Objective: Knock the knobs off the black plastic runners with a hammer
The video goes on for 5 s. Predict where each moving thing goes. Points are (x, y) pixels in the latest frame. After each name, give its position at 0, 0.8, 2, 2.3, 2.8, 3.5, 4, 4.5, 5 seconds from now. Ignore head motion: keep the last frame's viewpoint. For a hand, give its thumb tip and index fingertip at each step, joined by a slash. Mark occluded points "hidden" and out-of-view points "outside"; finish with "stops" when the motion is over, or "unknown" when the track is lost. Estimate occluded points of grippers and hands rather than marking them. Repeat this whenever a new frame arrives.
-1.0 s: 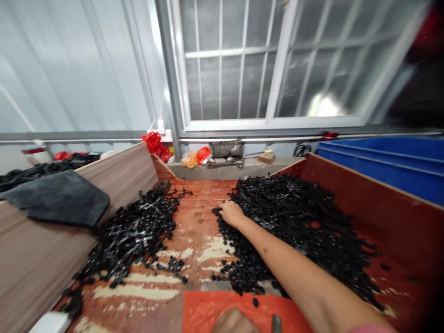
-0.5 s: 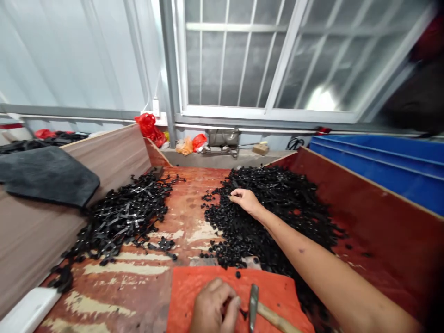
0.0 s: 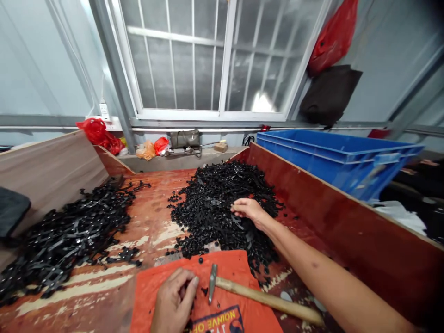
left hand: (197, 279)/(198, 289) (174, 271)/(178, 276) (163, 305)/(165, 315) (139, 286)/(144, 284) (149, 267)/(152, 267) (152, 277)/(150, 287) (159, 271)/(153, 281) (155, 310)/(156, 315) (151, 294)/(153, 287)
right hand: (232, 206)/(231, 203) (260, 243)/(252, 238) (176, 296)/(176, 303) (179, 299)/(168, 303) (186, 298)/(173, 299) (165, 271)/(166, 280) (168, 264)/(167, 272) (177, 301)/(177, 309) (184, 293)/(177, 300)

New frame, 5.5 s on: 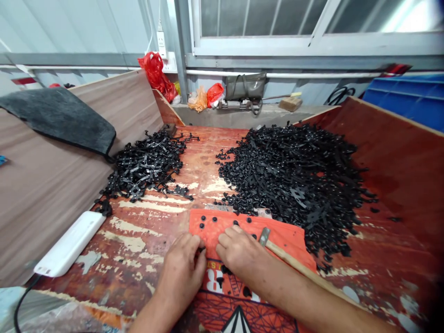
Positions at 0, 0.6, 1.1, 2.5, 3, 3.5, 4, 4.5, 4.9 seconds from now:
left hand: (201, 248)/(203, 254) (199, 231)/(199, 235) (200, 225)/(201, 224) (234, 223)/(241, 229) (220, 207)/(223, 214) (234, 234)/(236, 240) (223, 228)/(222, 232) (218, 269)/(221, 275) (213, 259)/(216, 267)
right hand: (223, 253)/(222, 259) (219, 230)/(216, 234) (234, 235)/(230, 240) (251, 225)/(245, 228) (247, 222)/(243, 225) (249, 237)/(250, 242) (242, 235)/(241, 233) (243, 252)/(242, 258) (240, 249)/(237, 252)

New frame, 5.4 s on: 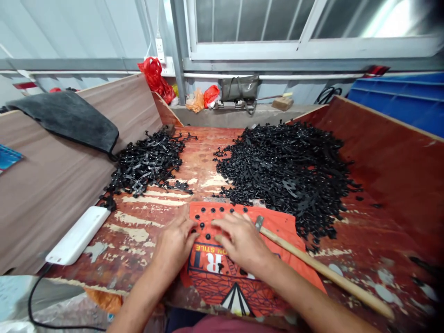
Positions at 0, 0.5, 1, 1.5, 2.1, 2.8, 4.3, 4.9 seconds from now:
left hand: (194, 230)/(197, 230) (218, 268)/(221, 274) (198, 242)/(196, 254) (194, 239)/(194, 246) (222, 250)/(222, 255) (226, 260)/(228, 263) (222, 276)/(225, 289) (210, 253)/(216, 260)
right hand: (222, 232)/(218, 229) (237, 259)/(236, 266) (238, 250)/(234, 256) (223, 232)/(222, 237) (234, 240)/(236, 248) (244, 245)/(243, 246) (249, 277)/(247, 285) (247, 288)/(241, 288)

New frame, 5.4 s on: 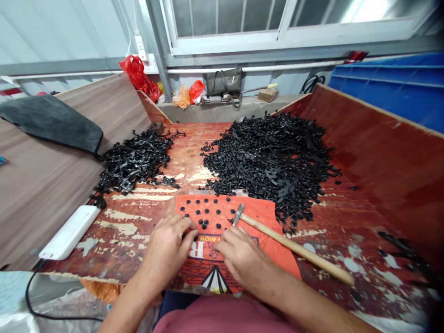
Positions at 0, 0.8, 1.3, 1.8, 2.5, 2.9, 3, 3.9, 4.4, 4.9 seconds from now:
left hand: (193, 229)/(193, 232) (174, 229)/(173, 235) (179, 245)/(180, 245) (196, 275)/(202, 271) (197, 287)/(205, 278) (196, 291)/(201, 294) (197, 290)/(203, 290) (216, 247)/(217, 246) (217, 242)/(217, 253) (214, 219)/(215, 223)
right hand: (224, 252)/(219, 256) (212, 224)/(204, 219) (211, 222)/(212, 224) (236, 230)/(231, 230) (214, 247)/(216, 252) (221, 280)/(220, 284) (226, 275)/(225, 280) (234, 227)/(230, 228) (232, 237)/(228, 238) (234, 238)/(228, 236)

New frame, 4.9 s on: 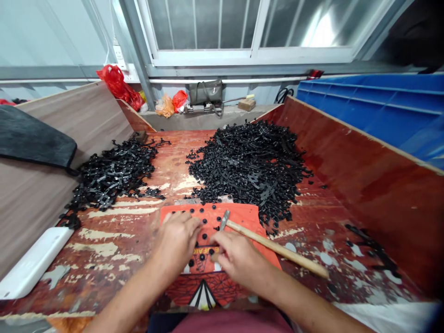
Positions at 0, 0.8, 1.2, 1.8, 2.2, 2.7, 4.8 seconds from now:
black plastic runner with knobs: hidden hidden hidden hidden hidden (219, 163) (144, 291)
left hand: (200, 230)/(201, 233) (196, 217)/(200, 220) (205, 220)/(209, 228) (210, 207)/(213, 211) (207, 172)/(206, 174) (224, 163)/(217, 164) (156, 269)/(156, 298)
right hand: (220, 246)/(215, 246) (218, 219)/(218, 222) (214, 242)/(220, 248) (216, 219)/(215, 223) (210, 221)/(211, 221) (211, 215)/(210, 216) (236, 246)/(229, 235)

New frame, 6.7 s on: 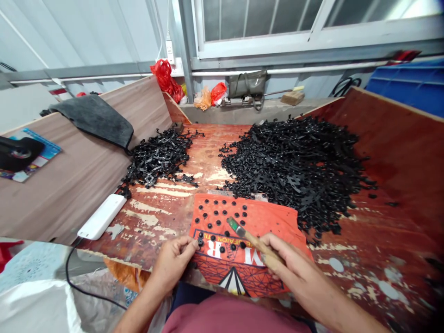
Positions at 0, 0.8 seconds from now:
wooden-handled hammer: (272, 257) (255, 257)
right hand: (263, 251)/(256, 255) (247, 254)/(226, 234)

